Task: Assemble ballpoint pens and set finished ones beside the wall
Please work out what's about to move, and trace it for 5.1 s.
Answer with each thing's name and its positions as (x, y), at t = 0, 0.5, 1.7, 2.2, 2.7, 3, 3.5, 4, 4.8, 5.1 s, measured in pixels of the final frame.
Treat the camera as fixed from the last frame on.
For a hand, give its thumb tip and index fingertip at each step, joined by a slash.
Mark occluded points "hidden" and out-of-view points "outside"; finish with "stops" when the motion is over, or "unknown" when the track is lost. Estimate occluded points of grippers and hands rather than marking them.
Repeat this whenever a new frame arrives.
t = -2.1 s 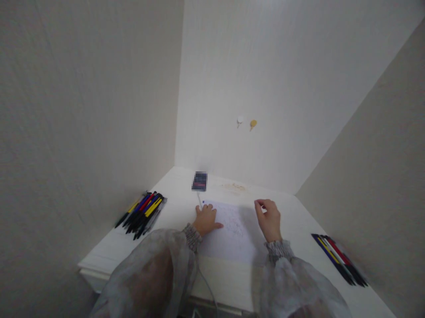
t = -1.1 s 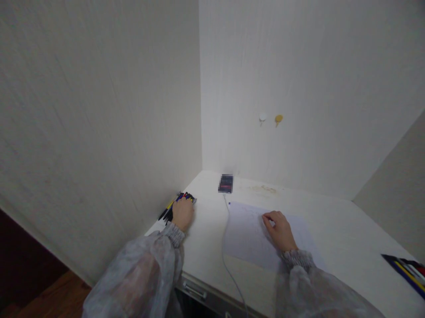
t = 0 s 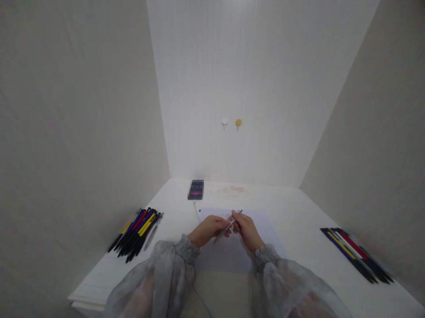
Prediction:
clear pen front barrel: (221, 234) (216, 210) (212, 211) (212, 210) (210, 209) (206, 206) (205, 206) (210, 209) (208, 217) hidden
clear pen rear barrel: (233, 222) (236, 215) (231, 220) (233, 219) (233, 221) (242, 221) hidden hidden hidden hidden
black ink refill: (226, 229) (223, 212) (218, 214) (218, 212) (216, 212) (214, 209) (213, 207) (218, 212) (230, 218) (227, 225)
small black pen plunger: (240, 211) (244, 217) hidden hidden hidden hidden hidden (247, 225) hidden hidden
left hand: (230, 221)/(232, 231) (214, 208)/(216, 208) (208, 206)/(210, 208) (208, 205)/(209, 207) (206, 205)/(207, 207) (202, 203)/(203, 206) (200, 203)/(202, 205) (206, 204)/(207, 207) (209, 207)/(205, 216) (217, 220)/(210, 223)
right hand: (235, 212)/(231, 220) (243, 208)/(234, 213) (232, 216)/(232, 220) (236, 214)/(234, 214) (235, 217)/(234, 220) (242, 215)/(242, 215) (252, 218)/(250, 217) (245, 211)/(242, 213) (237, 224)/(236, 228) (233, 230)/(233, 234)

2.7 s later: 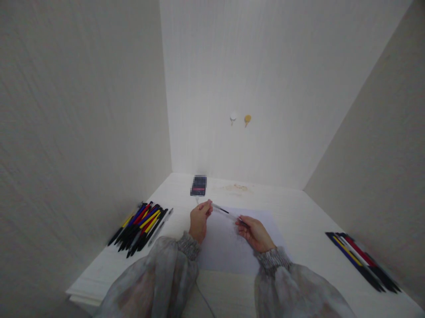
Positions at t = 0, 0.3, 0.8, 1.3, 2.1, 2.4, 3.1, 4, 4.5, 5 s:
clear pen front barrel: (216, 206) (212, 203) (210, 203) (216, 206) (213, 214) hidden hidden hidden hidden hidden
clear pen rear barrel: (239, 220) (248, 220) hidden hidden hidden hidden hidden hidden (256, 225) (257, 220)
black ink refill: (222, 209) (220, 206) (218, 205) (224, 210) (236, 217) (232, 224) (240, 222) (236, 228) (232, 224) (229, 223)
small black pen plunger: hidden hidden hidden (253, 225) hidden hidden hidden hidden (249, 226) (238, 226)
left hand: (212, 202)/(212, 204) (208, 200)/(208, 202) (205, 199)/(207, 202) (211, 200)/(213, 204) (214, 204)/(210, 213) (222, 217)/(215, 221) (223, 224)/(227, 226) (221, 226)/(229, 228) (241, 254)/(247, 243) (235, 243)/(233, 243)
right hand: (241, 216)/(240, 219) (248, 214)/(248, 215) (257, 218)/(255, 217) (252, 210)/(248, 212) (242, 223)/(241, 227) (238, 228)/(238, 233) (246, 226)/(247, 231) (256, 226)/(257, 227) (262, 225)/(261, 226) (268, 221)/(267, 222)

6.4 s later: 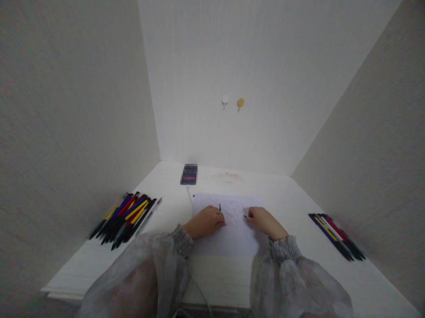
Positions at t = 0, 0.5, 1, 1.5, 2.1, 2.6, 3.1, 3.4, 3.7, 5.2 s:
left hand: (227, 225)/(224, 225) (219, 207)/(217, 209) (210, 200)/(205, 205) (219, 212)/(222, 210) (222, 216)/(217, 218) (214, 205)/(210, 208) (199, 191)/(195, 197) (189, 185)/(187, 189) (187, 184)/(185, 189) (219, 207)/(214, 207)
right hand: (250, 219)/(249, 221) (229, 212)/(230, 213) (239, 217)/(241, 217) (261, 205)/(263, 209) (264, 218)/(263, 218) (263, 208)/(266, 212) (265, 195)/(265, 202) (297, 190)/(290, 193) (321, 193)/(311, 195) (223, 217)/(227, 217)

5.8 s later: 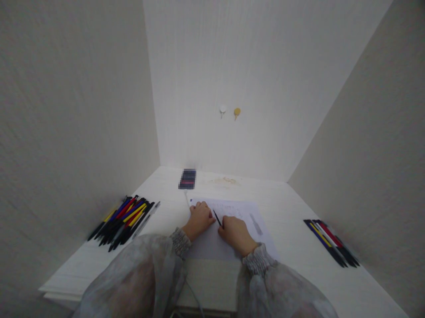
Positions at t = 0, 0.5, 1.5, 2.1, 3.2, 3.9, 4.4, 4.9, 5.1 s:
black ink refill: (218, 219) (219, 218) (211, 208) (212, 209) (218, 205) (224, 201) (212, 210) stops
left hand: (214, 219)/(211, 218) (211, 222)/(211, 221) (202, 193)/(202, 187) (205, 194)/(203, 188) (203, 191)/(202, 191) (207, 212)/(200, 215) (198, 188)/(202, 191) (199, 188)/(203, 190) (201, 189)/(205, 191)
right hand: (223, 227)/(224, 226) (223, 226)/(224, 225) (217, 221)/(215, 218) (217, 221)/(215, 218) (218, 217)/(218, 218) (223, 214)/(223, 214) (215, 223)/(215, 223) stops

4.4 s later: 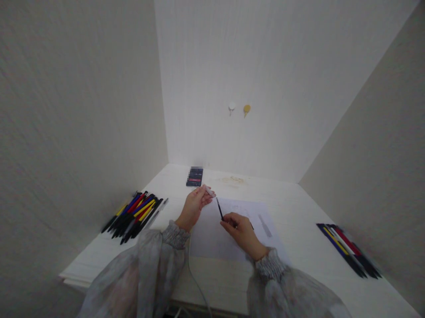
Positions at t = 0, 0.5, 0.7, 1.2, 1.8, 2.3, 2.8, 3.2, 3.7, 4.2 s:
clear pen front barrel: (210, 192) (210, 192) (211, 192) (212, 192) (228, 214) (230, 220) (219, 212) stops
black ink refill: (220, 209) (220, 211) (221, 210) (225, 207) (234, 212) (235, 214) (221, 206) (221, 206) stops
small black pen plunger: hidden hidden hidden hidden hidden hidden (250, 226) (248, 221) (246, 216) (229, 211)
left hand: (205, 186)/(210, 189) (206, 186)/(211, 188) (209, 188)/(212, 189) (209, 189)/(211, 192) (227, 218)/(227, 217) (234, 228)/(237, 222) (221, 220)/(226, 213) (227, 217)/(228, 211) (230, 215)/(228, 217) (228, 214)/(228, 219)
right hand: (223, 222)/(223, 223) (223, 223)/(222, 223) (224, 221)/(223, 222) (231, 216)/(227, 216) (242, 211)/(244, 203) (235, 213)/(238, 205) (253, 209)/(252, 213) (252, 224)/(254, 225) (246, 219)/(247, 221) (230, 215)/(230, 216)

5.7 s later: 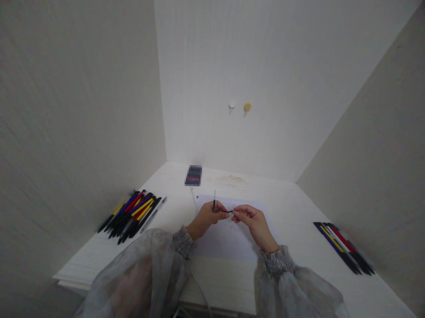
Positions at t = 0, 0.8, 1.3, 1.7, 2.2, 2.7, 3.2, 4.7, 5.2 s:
clear pen front barrel: (214, 208) (213, 207) (214, 210) (214, 209) (210, 205) (211, 205) (216, 212) (221, 211) (221, 214)
black ink refill: (214, 201) (214, 202) (215, 206) (215, 204) (210, 200) (212, 201) (221, 212) (226, 212) (225, 214)
left hand: (230, 215)/(224, 213) (230, 214)/(224, 214) (231, 218)/(224, 214) (230, 215)/(225, 213) (227, 210)/(221, 209) (227, 210)/(223, 208) (229, 217)/(227, 215) (222, 213)/(224, 211) (220, 215)/(223, 210)
right hand: (236, 213)/(235, 210) (233, 216)/(232, 214) (233, 215)/(231, 214) (230, 217)/(229, 215) (261, 219)/(265, 220) (241, 219)/(239, 218) (237, 222)/(234, 220) (236, 215)/(232, 212) (234, 215)/(232, 214)

